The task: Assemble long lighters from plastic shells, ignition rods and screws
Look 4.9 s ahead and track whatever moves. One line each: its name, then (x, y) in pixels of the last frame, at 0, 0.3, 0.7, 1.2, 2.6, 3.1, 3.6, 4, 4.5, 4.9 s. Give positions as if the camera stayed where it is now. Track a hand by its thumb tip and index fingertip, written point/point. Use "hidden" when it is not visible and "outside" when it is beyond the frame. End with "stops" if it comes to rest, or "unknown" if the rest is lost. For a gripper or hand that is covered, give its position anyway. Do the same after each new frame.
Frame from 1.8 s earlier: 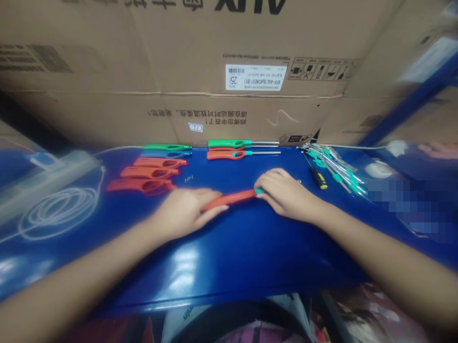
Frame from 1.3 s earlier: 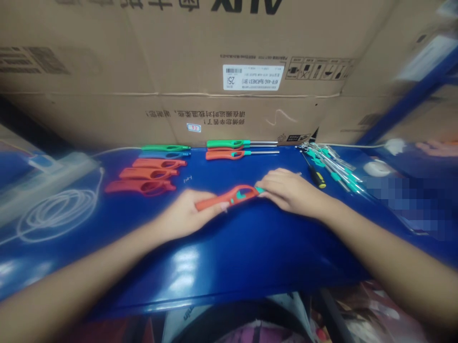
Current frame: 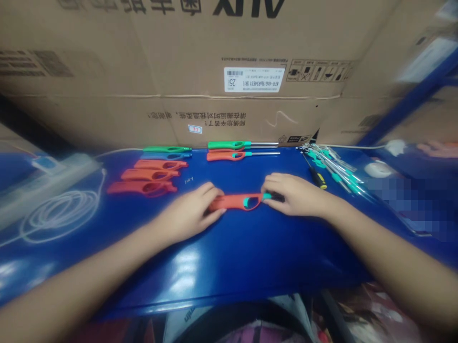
orange lighter shell: (235, 202) (235, 202) (235, 203) (238, 201) (239, 206) (235, 209) (237, 208) (255, 213) (261, 215) (261, 215)
metal ignition rod with green collar: (268, 196) (267, 198) (264, 198) (264, 198) (277, 197) (297, 193) (298, 190) (290, 202) (330, 199) (325, 198)
black and yellow screwdriver: (318, 177) (318, 177) (318, 177) (318, 177) (271, 155) (223, 165) (227, 162) (273, 163) (273, 175) (268, 180)
small silver screw: hidden hidden hidden hidden hidden hidden (192, 177) (233, 180) (241, 199) (237, 209)
left hand: (224, 210)/(224, 201) (223, 209)/(226, 201) (225, 211)/(226, 202) (224, 209)/(226, 202) (223, 215)/(231, 203) (224, 219)/(231, 205) (226, 221)/(232, 207) (243, 226)/(248, 211) (243, 223)/(244, 204) (239, 219)/(240, 212)
right hand: (267, 201)/(266, 199) (265, 201)/(266, 200) (263, 198)/(269, 201) (265, 200)/(267, 196) (255, 155)/(255, 159) (209, 169)/(210, 166) (226, 154)/(228, 162) (282, 143)/(276, 159) (280, 152)/(274, 168) (274, 156)/(269, 172)

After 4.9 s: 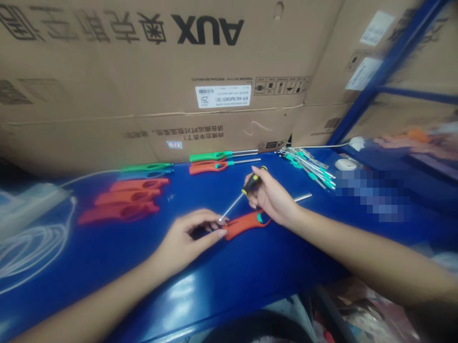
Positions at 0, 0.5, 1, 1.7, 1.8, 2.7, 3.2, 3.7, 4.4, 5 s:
black and yellow screwdriver: (248, 188) (244, 188) (244, 191) (244, 190) (244, 190) (244, 191) (246, 195) (244, 202) (244, 195) (239, 198)
small silver screw: (220, 221) (221, 222) (221, 222) (221, 224) (221, 223) (223, 228) (226, 234) (228, 242) hidden hidden
left hand: (223, 231)/(225, 224) (221, 227)/(224, 224) (221, 228)/(221, 230) (222, 228)/(221, 230) (222, 228)/(221, 230) (225, 234)/(224, 236) (225, 240)/(225, 242) (229, 249)/(231, 253) (229, 246)/(230, 231) (229, 243)/(229, 236)
right hand: (250, 165)/(248, 180) (248, 167)/(248, 181) (248, 167)/(248, 182) (247, 168)/(247, 182) (247, 168)/(247, 182) (245, 168)/(246, 186) (248, 181)/(245, 195) (241, 207)/(238, 185) (242, 211)/(257, 170) (240, 214)/(250, 168)

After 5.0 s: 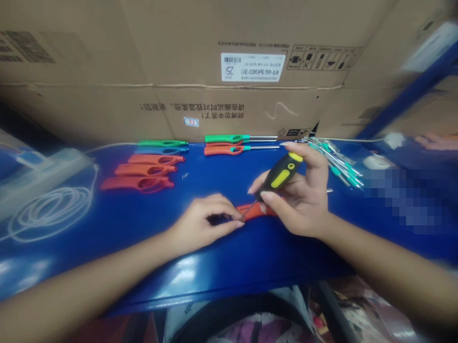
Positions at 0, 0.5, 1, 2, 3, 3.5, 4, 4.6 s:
black and yellow screwdriver: (276, 179) (273, 185) (263, 190) (243, 180) (254, 186) (250, 186) (255, 187) (253, 184)
left hand: (242, 226)/(243, 220) (240, 225)/(247, 203) (240, 224)/(247, 207) (243, 227)/(247, 205) (242, 226)/(252, 207) stops
right hand: (263, 198)/(283, 149) (261, 203)/(282, 160) (255, 208)/(270, 168) (250, 175)/(225, 155) (260, 178)/(240, 161) (255, 180)/(238, 161) (259, 180)/(241, 166) (252, 180)/(239, 158)

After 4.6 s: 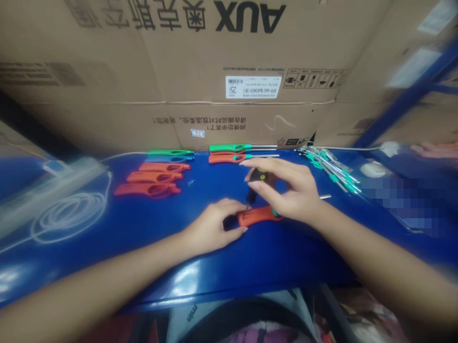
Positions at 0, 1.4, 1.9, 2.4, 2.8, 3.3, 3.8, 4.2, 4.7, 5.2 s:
metal ignition rod with green collar: (323, 197) (321, 197) (320, 197) (316, 198) (317, 198) (313, 199) (313, 199) (315, 199) (323, 197) (325, 196)
right hand: (253, 185)/(242, 166) (256, 186)/(240, 171) (249, 191)/(243, 173) (254, 188)/(238, 166) (263, 184)/(241, 170) (258, 187)/(239, 166) (259, 189)/(239, 171) (259, 186)/(239, 174) (248, 198)/(241, 186) (253, 195)/(241, 178)

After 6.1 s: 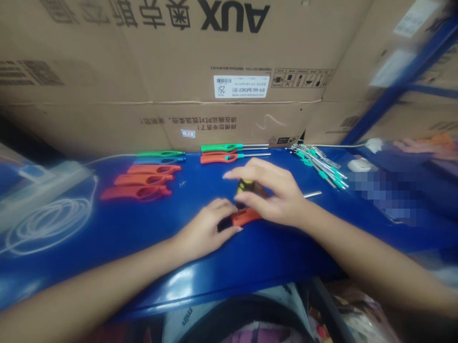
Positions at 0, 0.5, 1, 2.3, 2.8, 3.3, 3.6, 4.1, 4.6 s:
orange lighter shell: (250, 215) (250, 216) (251, 215) (248, 215) (254, 213) (238, 215) (239, 215) (238, 209) (221, 157)
metal ignition rod with green collar: (308, 195) (306, 194) (306, 192) (302, 189) (318, 190) (274, 204) (275, 204) (274, 202) (250, 153)
black and yellow screwdriver: (243, 191) (251, 190) (252, 193) (250, 196) (263, 185) (318, 141) (301, 157) (296, 162) (296, 162)
left hand: (241, 227)/(245, 214) (242, 227)/(247, 215) (243, 227)/(246, 215) (243, 227)/(246, 215) (243, 227)/(247, 211) (227, 226)/(231, 212) (228, 222)/(231, 214) (228, 214)/(232, 206) (216, 162)/(215, 160)
right hand: (238, 198)/(227, 182) (240, 193)/(221, 182) (243, 189)/(225, 182) (244, 193)/(221, 180) (250, 166)/(243, 164) (303, 141)/(303, 144) (297, 161)/(291, 160) (293, 168)/(288, 164) (295, 168)/(288, 164)

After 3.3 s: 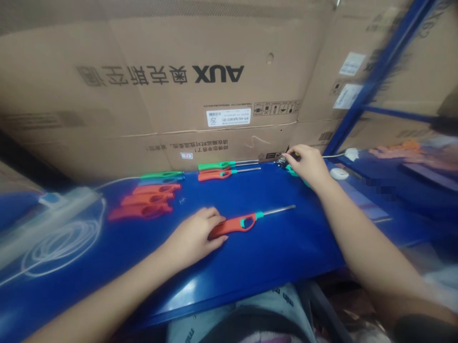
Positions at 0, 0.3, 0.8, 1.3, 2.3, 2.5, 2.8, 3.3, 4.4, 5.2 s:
orange lighter shell: (233, 225) (234, 225) (232, 220) (215, 174) (218, 173) (218, 173) (217, 174) stops
metal ignition rod with green collar: (265, 213) (265, 213) (264, 211) (241, 169) (240, 170) stops
black and yellow screwdriver: (293, 157) (284, 170) (281, 174) stops
red lighter shell: (140, 212) (140, 212) (140, 212) (140, 212) (140, 212) (140, 212) (140, 212) (154, 211) (163, 229) (210, 232)
left hand: (223, 236)/(226, 223) (224, 233)/(226, 226) (223, 225)/(227, 218) (211, 179)/(210, 177) (214, 173)/(214, 171) (213, 173)/(213, 170) (207, 179)/(207, 175) (170, 201)/(164, 201) (160, 237)/(156, 240) (220, 245)/(214, 247)
right hand: (283, 156)/(284, 159) (282, 173)/(278, 173) (280, 180)/(276, 176) (282, 179)/(276, 176) (281, 180)/(276, 176) (281, 179)/(276, 176) (278, 180)/(276, 176) (258, 183)/(257, 184) (253, 185)/(254, 188) (231, 248)/(215, 241)

